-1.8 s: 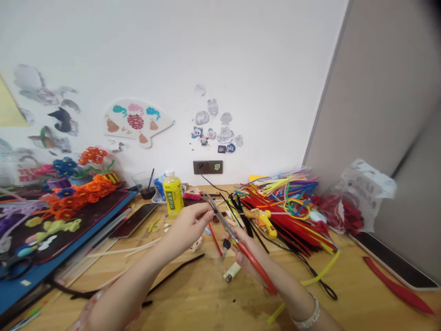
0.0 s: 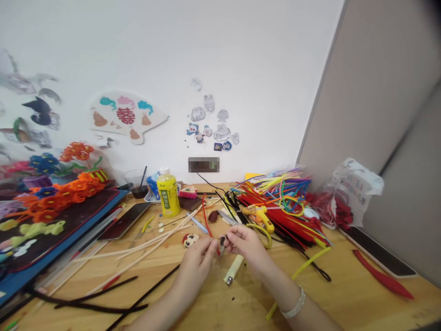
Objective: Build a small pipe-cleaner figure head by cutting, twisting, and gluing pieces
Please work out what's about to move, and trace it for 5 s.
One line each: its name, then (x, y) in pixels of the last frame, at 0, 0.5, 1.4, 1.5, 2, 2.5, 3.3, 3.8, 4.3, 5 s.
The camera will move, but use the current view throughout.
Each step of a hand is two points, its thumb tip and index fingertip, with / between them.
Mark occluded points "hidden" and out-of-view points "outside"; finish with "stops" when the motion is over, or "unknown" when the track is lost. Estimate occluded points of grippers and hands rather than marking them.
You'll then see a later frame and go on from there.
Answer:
small black pipe-cleaner piece: (223, 239) (218, 243) (216, 247) (215, 248) (215, 248) (215, 247) (219, 240) stops
cream pipe-cleaner figure head: (189, 240) (189, 240) (194, 245) (197, 246) (206, 241) (209, 242) (216, 252) (216, 254) (216, 257) (216, 261)
left hand: (218, 241)/(218, 257) (219, 242)/(220, 248) (193, 251)/(204, 243) (199, 253)/(208, 243) (212, 250)/(216, 232) (213, 250)/(216, 233) (219, 243)/(220, 253) (218, 245)/(222, 246) (220, 242)/(219, 254) (220, 243)/(220, 254)
right hand: (227, 234)/(227, 237) (217, 245)/(219, 243) (214, 248)/(220, 253) (215, 250)/(219, 255) (216, 250)/(218, 252) (217, 249)/(221, 251) (221, 241)/(222, 245) (222, 243)/(220, 250) (221, 240)/(223, 243) (220, 241)/(220, 243)

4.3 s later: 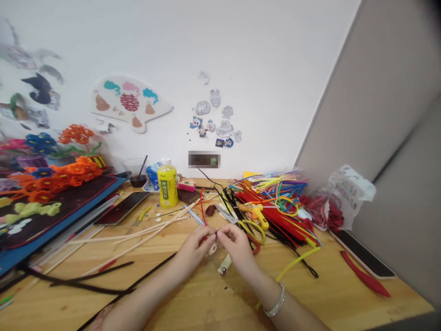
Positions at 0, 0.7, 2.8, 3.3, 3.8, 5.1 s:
red-handled scissors: (238, 224) (238, 224) (218, 248) (219, 250) (228, 235) (242, 222)
small black pipe-cleaner piece: (216, 233) (215, 233) (197, 217) (198, 217) (197, 215) (218, 233)
cream pipe-cleaner figure head: (213, 247) (212, 251) (195, 237) (195, 237) (194, 233) (214, 252)
left hand: (217, 234)/(214, 246) (216, 235)/(215, 246) (197, 218)/(196, 230) (198, 218)/(197, 230) (197, 216)/(197, 225) (215, 241)/(216, 248)
right hand: (217, 232)/(219, 236) (216, 233)/(216, 236) (210, 252)/(205, 241) (207, 259)/(207, 242) (219, 238)/(223, 229) (221, 236)/(221, 241)

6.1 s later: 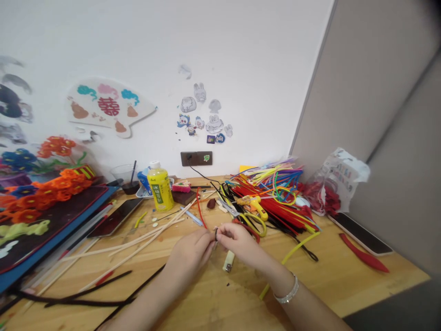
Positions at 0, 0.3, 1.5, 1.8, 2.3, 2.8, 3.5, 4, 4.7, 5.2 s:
right hand: (218, 237)/(220, 242) (218, 239)/(219, 244) (220, 246)/(225, 252) (218, 237)/(223, 247) (218, 236)/(222, 247) (214, 238)/(215, 238) (215, 238)/(214, 237) (218, 234)/(218, 240) (218, 236)/(218, 241) (216, 237)/(217, 243)

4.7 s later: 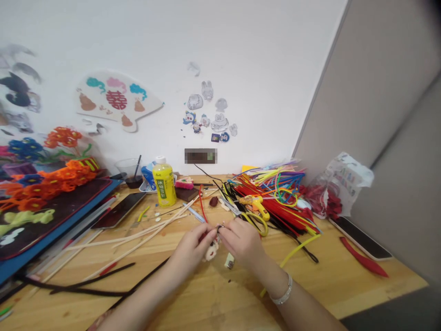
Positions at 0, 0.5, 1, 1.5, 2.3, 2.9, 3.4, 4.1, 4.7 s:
small black pipe-cleaner piece: (218, 229) (218, 229) (210, 242) (211, 240) (215, 231) (214, 233) (214, 231) (207, 225) (210, 231)
cream pipe-cleaner figure head: (212, 250) (212, 249) (206, 234) (205, 235) (201, 247) (205, 252) (205, 251) (201, 241) (203, 249)
yellow hot glue gun: (257, 205) (257, 205) (257, 205) (257, 205) (257, 205) (257, 205) (257, 205) (253, 202) (230, 210)
left hand: (217, 232)/(216, 242) (217, 233)/(217, 242) (205, 220)/(210, 227) (200, 226)/(210, 225) (208, 229)/(210, 243) (219, 233)/(214, 241) (219, 235)/(213, 244) (211, 223)/(206, 234) (211, 230)/(207, 242)
right hand: (221, 233)/(221, 238) (220, 234)/(220, 239) (210, 244)/(213, 246) (212, 241)/(216, 244) (218, 234)/(218, 237) (217, 234)/(215, 234) (215, 236)/(214, 236) (252, 205)/(259, 196) (238, 216)/(235, 196)

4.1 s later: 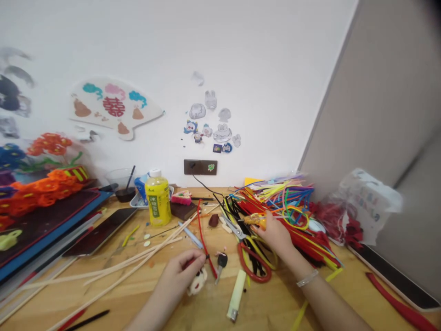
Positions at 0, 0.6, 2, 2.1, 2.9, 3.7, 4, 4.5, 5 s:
small black pipe-cleaner piece: (206, 257) (210, 265) (211, 270) (211, 270) (211, 270) (211, 270) (212, 266) (218, 264) (220, 268)
cream pipe-cleaner figure head: (198, 280) (200, 293) (200, 297) (200, 297) (200, 298) (199, 299) (199, 296) (204, 301) (208, 304)
yellow hot glue gun: (259, 222) (235, 236) (234, 239) (234, 240) (234, 239) (234, 239) (239, 234) stops
left hand: (211, 255)/(205, 267) (211, 264)/(205, 281) (212, 268)/(206, 283) (212, 268)/(206, 283) (209, 269)/(204, 284) (208, 270)/(205, 285) (212, 266)/(207, 281) (220, 262)/(214, 278) (223, 264)/(218, 285)
right hand: (257, 225)/(266, 214) (244, 242)/(240, 217) (247, 242)/(239, 219) (247, 242)/(239, 219) (248, 243)/(239, 220) (248, 241)/(241, 220) (244, 241)/(242, 218) (221, 268)/(218, 263) (219, 275)/(217, 265)

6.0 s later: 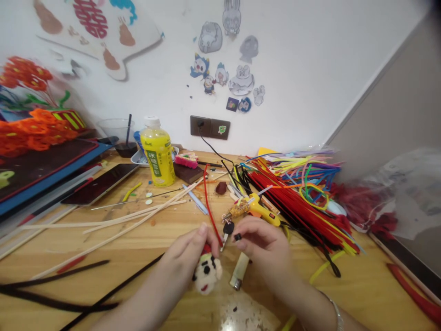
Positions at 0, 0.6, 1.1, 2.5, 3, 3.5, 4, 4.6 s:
small black pipe-cleaner piece: (238, 237) (231, 238) (224, 248) (221, 247) (222, 249) (222, 249) (222, 250) (218, 250)
cream pipe-cleaner figure head: (207, 272) (211, 245) (214, 247) (213, 244) (214, 243) (214, 244) (214, 244) (212, 242)
left hand: (214, 226)/(217, 258) (216, 231)/(214, 234) (219, 234)/(218, 236) (217, 231)/(216, 236) (216, 231)/(217, 234) (217, 231)/(220, 236) (217, 231)/(219, 235) (219, 231)/(217, 230)
right hand: (233, 242)/(234, 239) (232, 241)/(229, 242) (228, 250)/(221, 252) (227, 252)/(221, 248) (223, 251)/(227, 259) (223, 251)/(229, 260) (224, 252)/(229, 260) (221, 252)/(224, 262)

